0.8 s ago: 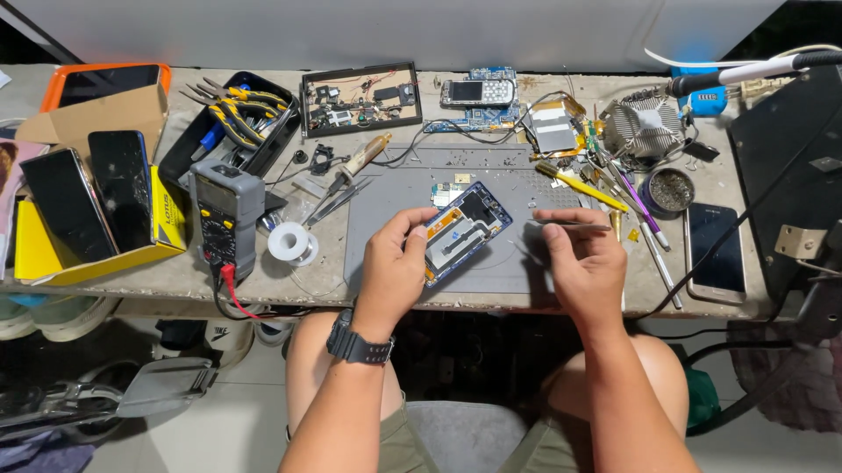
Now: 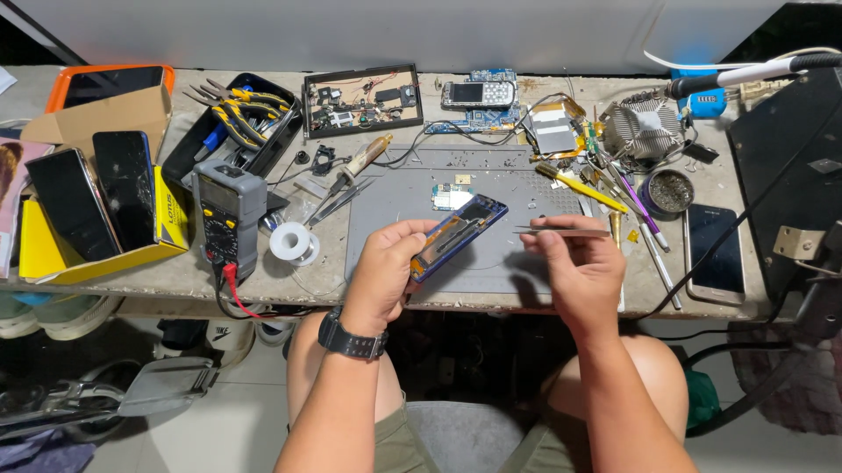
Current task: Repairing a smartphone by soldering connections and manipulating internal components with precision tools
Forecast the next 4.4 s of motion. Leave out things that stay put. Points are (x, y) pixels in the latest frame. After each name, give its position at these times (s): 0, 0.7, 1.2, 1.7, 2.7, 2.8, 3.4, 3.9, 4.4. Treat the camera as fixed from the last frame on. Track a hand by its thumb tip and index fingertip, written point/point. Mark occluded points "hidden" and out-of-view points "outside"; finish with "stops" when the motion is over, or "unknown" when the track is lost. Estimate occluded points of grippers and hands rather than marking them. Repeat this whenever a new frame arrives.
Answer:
opened blue smartphone frame: (458, 236) (468, 261) (469, 260) (468, 261) (469, 261) (469, 261) (482, 232) (496, 234) (500, 240)
metal tweezers: (563, 231) (566, 250) (558, 248) (552, 247) (551, 244) (550, 244) (596, 228) stops
left hand: (422, 239)/(439, 226) (439, 261)/(460, 254) (440, 261)/(460, 254) (440, 261)/(460, 252) (442, 260)/(460, 253) (441, 260)/(460, 252) (436, 233)/(457, 206) (471, 254)/(470, 223) (476, 259)/(476, 235)
right hand: (544, 231)/(547, 222) (539, 249)/(550, 245) (532, 249)/(541, 243) (528, 247)/(537, 245) (528, 246)/(533, 240) (527, 247)/(534, 241) (587, 220)/(591, 218) (587, 225)/(592, 220) (581, 227)/(586, 223)

